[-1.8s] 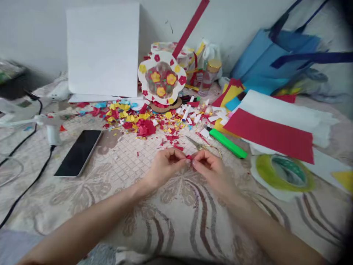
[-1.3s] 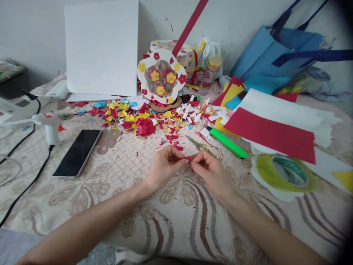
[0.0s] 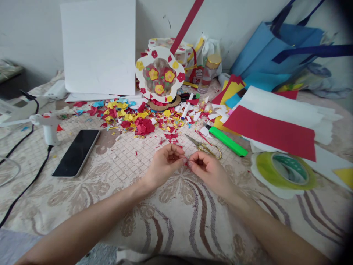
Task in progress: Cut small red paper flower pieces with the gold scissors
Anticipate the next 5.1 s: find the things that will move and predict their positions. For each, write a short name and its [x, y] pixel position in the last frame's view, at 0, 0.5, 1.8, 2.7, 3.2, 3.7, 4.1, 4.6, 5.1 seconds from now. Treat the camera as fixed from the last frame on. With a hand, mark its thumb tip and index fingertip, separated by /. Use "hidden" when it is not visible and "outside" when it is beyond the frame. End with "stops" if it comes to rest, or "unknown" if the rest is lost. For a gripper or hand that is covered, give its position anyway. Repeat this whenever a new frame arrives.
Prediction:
gold scissors: [204, 146] [204, 146] [204, 146] [204, 142] [201, 156] [199, 157] [191, 165] stops
small red paper piece: [187, 160] [186, 162] [186, 158] [185, 162] [184, 164] [179, 152] [175, 149] stops
left hand: [188, 160]/[183, 155] [187, 158]/[181, 154] [188, 157]/[184, 162] [188, 158]/[183, 160] [183, 150]/[183, 166] [183, 151]/[177, 154] [179, 147]/[173, 151] stops
right hand: [189, 163]/[191, 167] [188, 163]/[189, 169] [192, 156]/[191, 164] [209, 149]/[211, 149] [188, 162]/[193, 167] [200, 160]/[191, 167] [190, 171]/[193, 179] [192, 170]/[194, 180] [188, 171]/[195, 180]

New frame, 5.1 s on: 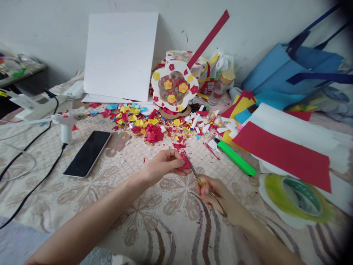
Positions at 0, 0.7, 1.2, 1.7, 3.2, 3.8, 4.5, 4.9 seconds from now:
gold scissors: [199, 180] [199, 181] [199, 181] [199, 180] [208, 171] [199, 180] stops
small red paper piece: [185, 163] [185, 163] [185, 162] [184, 162] [190, 169] [183, 156] stops
left hand: [189, 163]/[182, 164] [188, 163]/[182, 165] [189, 163]/[182, 164] [188, 162]/[182, 164] [197, 171]/[190, 174] [189, 158]/[183, 161] stops
right hand: [197, 187]/[202, 196] [198, 187]/[204, 197] [198, 187]/[202, 196] [196, 188]/[203, 196] [197, 174]/[198, 178] [197, 184]/[198, 195] [197, 184]/[200, 196] [197, 184]/[201, 196]

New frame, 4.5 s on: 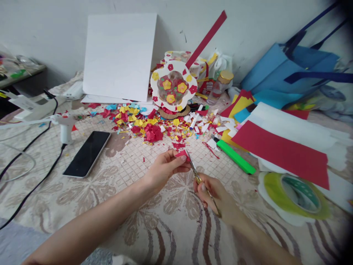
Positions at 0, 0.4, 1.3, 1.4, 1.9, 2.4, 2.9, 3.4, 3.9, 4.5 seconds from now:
gold scissors: [198, 179] [198, 179] [198, 179] [198, 179] [213, 160] stops
small red paper piece: [182, 155] [181, 155] [181, 154] [181, 154] [188, 166] [196, 175] stops
left hand: [188, 157]/[183, 161] [188, 157]/[183, 160] [187, 156]/[184, 160] [187, 156]/[183, 160] [195, 169]/[189, 170] [201, 179]/[196, 180] [197, 172]/[197, 180] [199, 173]/[198, 181] [199, 176]/[199, 179] [195, 173]/[196, 181]
right hand: [197, 182]/[200, 194] [196, 182]/[201, 194] [191, 184]/[197, 193] [190, 185]/[197, 194] [217, 166]/[221, 167] [201, 175]/[200, 176] [203, 176]/[196, 177] [201, 172]/[199, 176] [201, 174]/[200, 174] [200, 175]/[196, 177]

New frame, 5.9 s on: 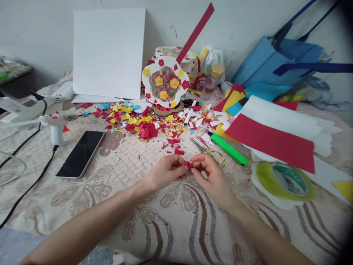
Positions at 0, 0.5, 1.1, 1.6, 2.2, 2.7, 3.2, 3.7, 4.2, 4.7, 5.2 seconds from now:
right hand: [194, 170]/[192, 162] [196, 168]/[192, 170] [191, 164]/[192, 166] [190, 163]/[194, 161] [191, 166]/[193, 164] [193, 169]/[191, 170] [193, 164]/[192, 169] stops

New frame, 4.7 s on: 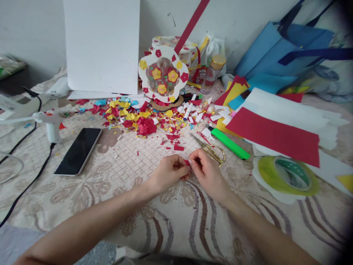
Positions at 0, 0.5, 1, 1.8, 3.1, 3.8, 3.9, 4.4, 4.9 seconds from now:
left hand: [193, 169]/[188, 169] [191, 168]/[188, 169] [191, 163]/[188, 168] [191, 162]/[188, 167] [188, 160]/[186, 165] [190, 161]/[187, 165] [191, 161]/[189, 165] [194, 166]/[190, 164] [190, 164]/[187, 163]
right hand: [192, 160]/[191, 164] [191, 161]/[191, 163] [192, 158]/[192, 161] [193, 158]/[191, 155] [194, 162]/[189, 165] [192, 160]/[191, 162] stops

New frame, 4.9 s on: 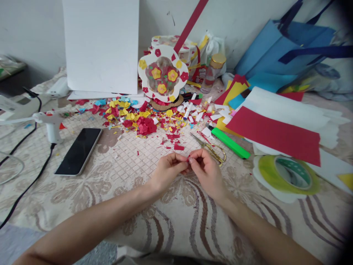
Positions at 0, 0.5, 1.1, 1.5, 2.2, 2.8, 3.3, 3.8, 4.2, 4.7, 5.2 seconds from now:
gold scissors: [208, 147] [208, 147] [208, 147] [208, 147] [208, 147] [208, 147] [206, 146] [207, 143] [197, 163] [190, 165] [190, 166]
small red paper piece: [188, 159] [186, 159] [189, 159] [190, 163] [189, 162] [189, 160] [187, 157] [182, 150] [177, 144] [179, 146] [178, 148]
left hand: [190, 163]/[187, 163] [191, 160]/[188, 164] [190, 160]/[187, 164] [194, 167]/[190, 170] [191, 160]/[187, 166] [193, 162]/[187, 167] [191, 159]/[186, 164] [187, 152]/[182, 157] [179, 145]/[177, 150] [182, 147]/[178, 152] [182, 149]/[178, 153]
right hand: [191, 159]/[192, 160] [189, 158]/[189, 159] [190, 158]/[193, 163] [192, 158]/[196, 166] [194, 156]/[193, 168] [192, 159]/[194, 167] [204, 153]/[210, 155] [208, 150]/[209, 149] [192, 172]/[201, 175] [187, 173]/[197, 180] [187, 173]/[197, 179]

